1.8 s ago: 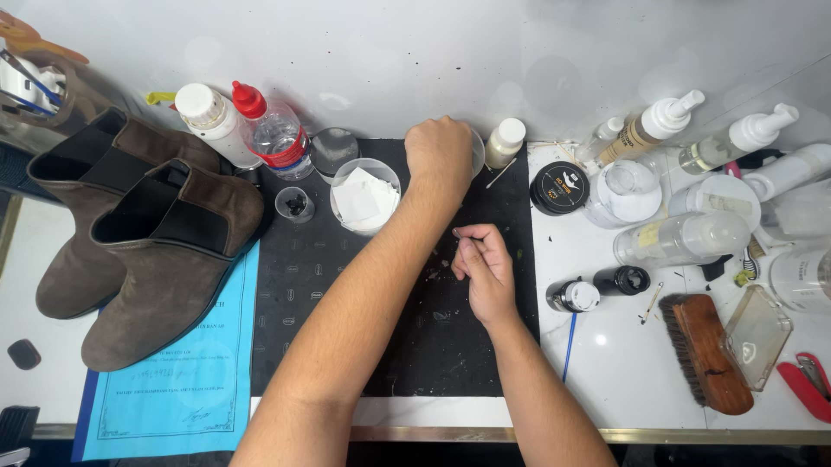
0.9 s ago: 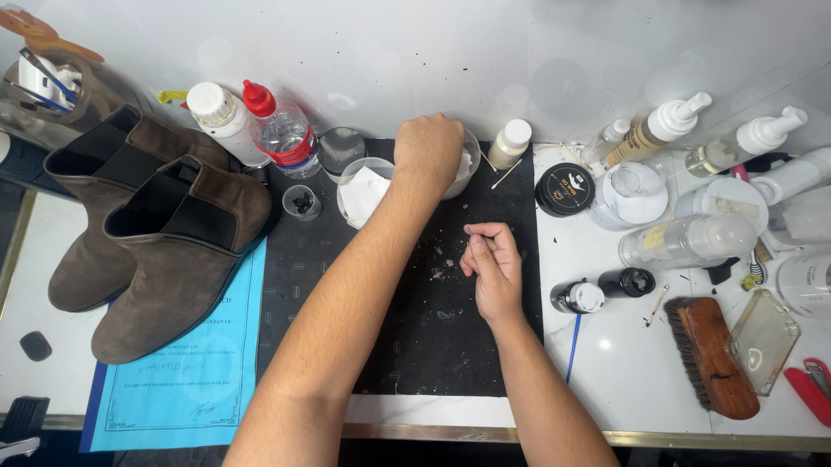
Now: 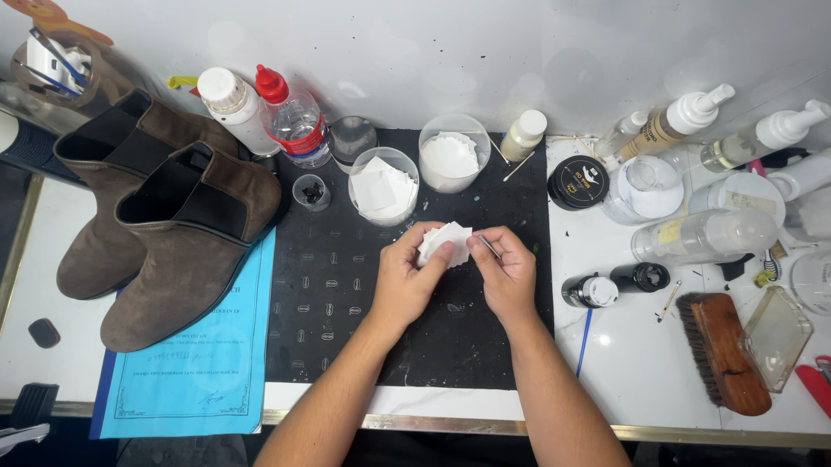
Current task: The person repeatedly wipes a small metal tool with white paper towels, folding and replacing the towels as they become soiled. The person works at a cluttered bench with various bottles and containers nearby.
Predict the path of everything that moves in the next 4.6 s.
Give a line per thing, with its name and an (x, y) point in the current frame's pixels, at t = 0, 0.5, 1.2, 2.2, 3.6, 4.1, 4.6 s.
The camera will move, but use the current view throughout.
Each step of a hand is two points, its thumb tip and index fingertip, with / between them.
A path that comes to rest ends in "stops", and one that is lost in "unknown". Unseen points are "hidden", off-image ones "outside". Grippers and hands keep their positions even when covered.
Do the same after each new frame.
small metal tool: (491, 248) (473, 244) (470, 236) (455, 243) (448, 237) (446, 243) (458, 260)
bunch of white paper towel squares: (445, 243) (426, 255) (415, 253) (414, 251) (410, 257) (327, 202) (406, 261)
left hand: (452, 244)/(452, 231) (435, 240)/(426, 248) (432, 248)/(427, 229) (432, 244)/(424, 229) (420, 250)/(412, 242) (359, 188)/(330, 169) (426, 246)/(409, 250)
right hand: (475, 243)/(470, 240) (456, 244)/(463, 227) (455, 232)/(455, 226) (449, 244)/(444, 233) (455, 240)/(447, 234) (451, 245)/(444, 235) (442, 266)/(442, 244)

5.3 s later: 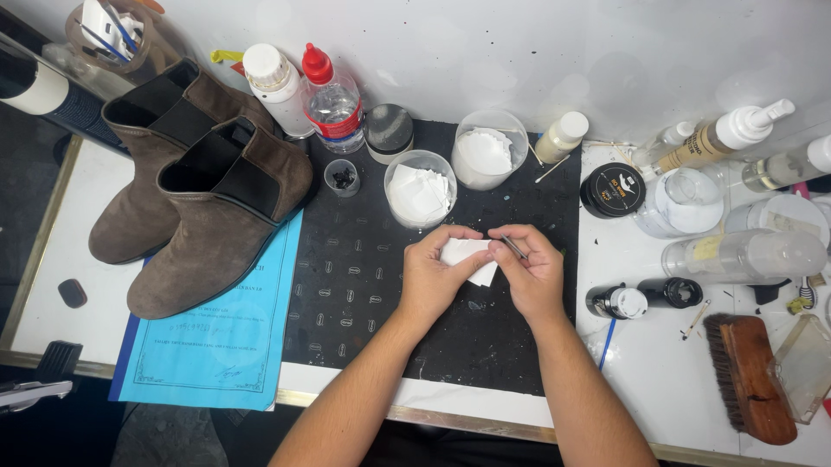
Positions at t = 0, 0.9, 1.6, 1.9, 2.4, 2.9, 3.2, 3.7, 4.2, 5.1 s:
small metal tool: (514, 248) (530, 228) (513, 233) (505, 235) (501, 240) (486, 238) (478, 237) (464, 235) (458, 245) (512, 240)
bunch of white paper towel squares: (469, 258) (467, 253) (471, 248) (465, 243) (469, 247) (464, 254) (443, 246) (406, 231) (377, 182) (440, 237)
left hand: (489, 255)/(478, 239) (474, 235)/(464, 236) (499, 242)/(481, 218) (479, 236)/(476, 229) (483, 238)/(479, 226) (480, 239)/(478, 231) (476, 239)/(473, 227) (415, 219)/(410, 212) (402, 169)/(373, 138) (448, 222)/(443, 212)
right hand: (498, 247)/(497, 236) (526, 230)/(524, 232) (496, 237)/(498, 236) (506, 240)/(505, 229) (499, 242)/(496, 232) (491, 244)/(491, 237) (487, 235)/(482, 235) (470, 237)/(464, 234) (454, 250)/(455, 255) (490, 236)/(487, 233)

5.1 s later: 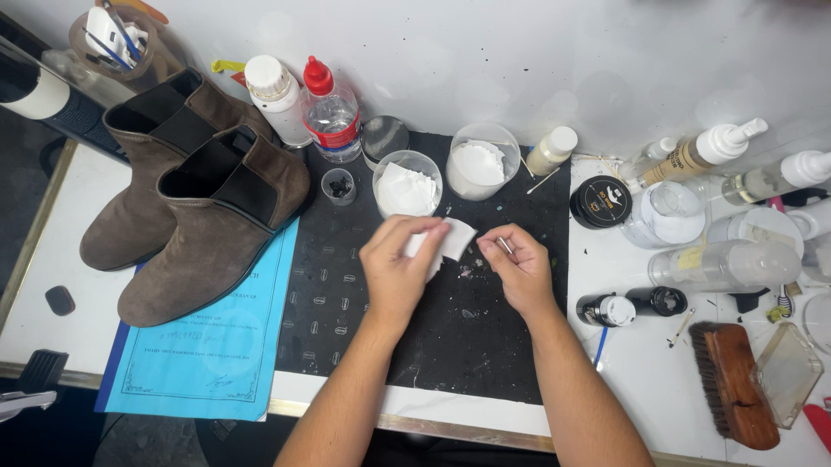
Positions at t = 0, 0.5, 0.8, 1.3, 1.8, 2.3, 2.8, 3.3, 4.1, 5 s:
small metal tool: (505, 246) (494, 247) (491, 250) (491, 253) (507, 240) (509, 242) (498, 239) (491, 238) hidden (480, 236)
bunch of white paper towel squares: (435, 243) (368, 192) (373, 211) (446, 255) (462, 252) (461, 252) (457, 249) (453, 249) (483, 247) (353, 219)
left hand: (443, 228)/(437, 218) (384, 169)/(352, 148) (375, 192)/(365, 169) (470, 242)/(452, 224) (477, 244)/(476, 226) (478, 246)/(475, 241) (473, 241)/(470, 234) (474, 244)/(471, 233) (481, 262)/(485, 245) (370, 195)/(362, 188)
right hand: (483, 243)/(480, 240) (474, 248)/(470, 242) (471, 251)/(466, 245) (467, 263)/(469, 251) (487, 242)/(496, 227) (494, 236)/(491, 235) (494, 241)/(484, 236) (491, 243)/(483, 233) (494, 239)/(484, 234) (487, 243)/(480, 232)

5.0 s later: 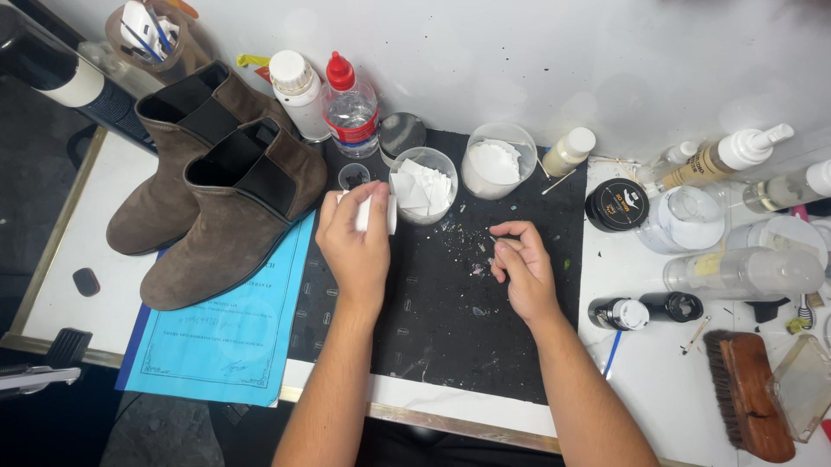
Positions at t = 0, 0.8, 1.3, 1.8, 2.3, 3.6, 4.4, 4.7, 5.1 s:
bunch of white paper towel squares: (370, 214) (467, 247) (457, 256) (485, 266) (489, 264) (443, 257) (464, 250) stops
left hand: (388, 191)/(380, 185) (476, 244)/(471, 225) (477, 253)/(466, 253) (497, 270)/(482, 259) (497, 277)/(483, 266) (469, 250)/(464, 224) (476, 239)/(478, 225) stops

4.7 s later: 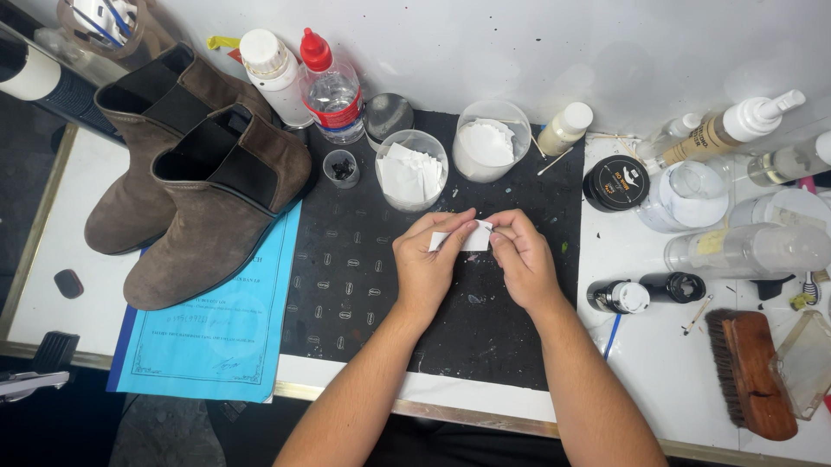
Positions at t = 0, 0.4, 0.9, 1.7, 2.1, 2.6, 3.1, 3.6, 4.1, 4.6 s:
small metal tool: (493, 230) (493, 229) (492, 224) (491, 224) (520, 219) (500, 235) (500, 230) (502, 224) stops
bunch of white paper towel squares: (457, 239) (458, 237) (467, 257) (375, 180) (477, 251) (458, 230) (458, 230) (473, 238) (494, 239) (464, 232)
left hand: (468, 225)/(470, 209) (471, 228)/(471, 214) (486, 239)/(488, 227) (396, 166)/(375, 146) (518, 244)/(528, 218) (489, 222)/(468, 230) (487, 218)/(468, 228) (488, 232)/(488, 219) (495, 241)/(500, 223) (466, 224)/(464, 215)
right hand: (494, 234)/(485, 227) (495, 233)/(488, 226) (495, 233)/(489, 224) (496, 229)/(495, 220) (526, 224)/(526, 216) (500, 243)/(496, 224) (497, 240)/(493, 224) (504, 231)/(501, 224) (508, 228)/(501, 224) (501, 228)/(501, 216)

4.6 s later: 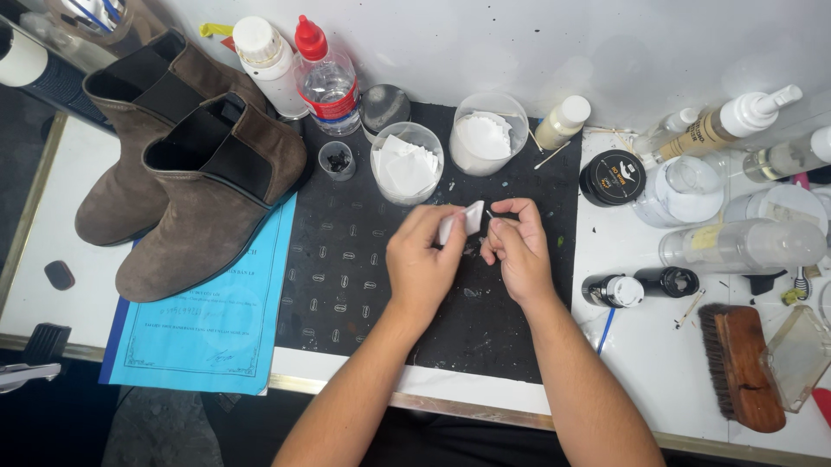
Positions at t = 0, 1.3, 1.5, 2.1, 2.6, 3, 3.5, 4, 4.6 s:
small metal tool: (492, 215) (497, 234) (502, 222) (520, 210) (511, 211) (508, 214) (504, 214) stops
bunch of white paper towel squares: (458, 224) (464, 225) (462, 218) (478, 217) (478, 214) (481, 217) (480, 223) (491, 229) (400, 195)
left hand: (460, 217)/(458, 208) (473, 213)/(466, 177) (477, 207)/(475, 182) (495, 227)/(496, 197) (470, 212)/(468, 211) (472, 213)/(470, 210) (491, 218)/(491, 207) (494, 231)/(500, 212) (418, 187)/(410, 182)
right hand: (496, 221)/(496, 209) (472, 246)/(488, 228) (490, 225)/(493, 223) (525, 199)/(516, 211) (518, 217)/(508, 198) (512, 215)/(504, 212) (506, 216)/(501, 214) (507, 216)/(497, 210) (507, 215)/(502, 197)

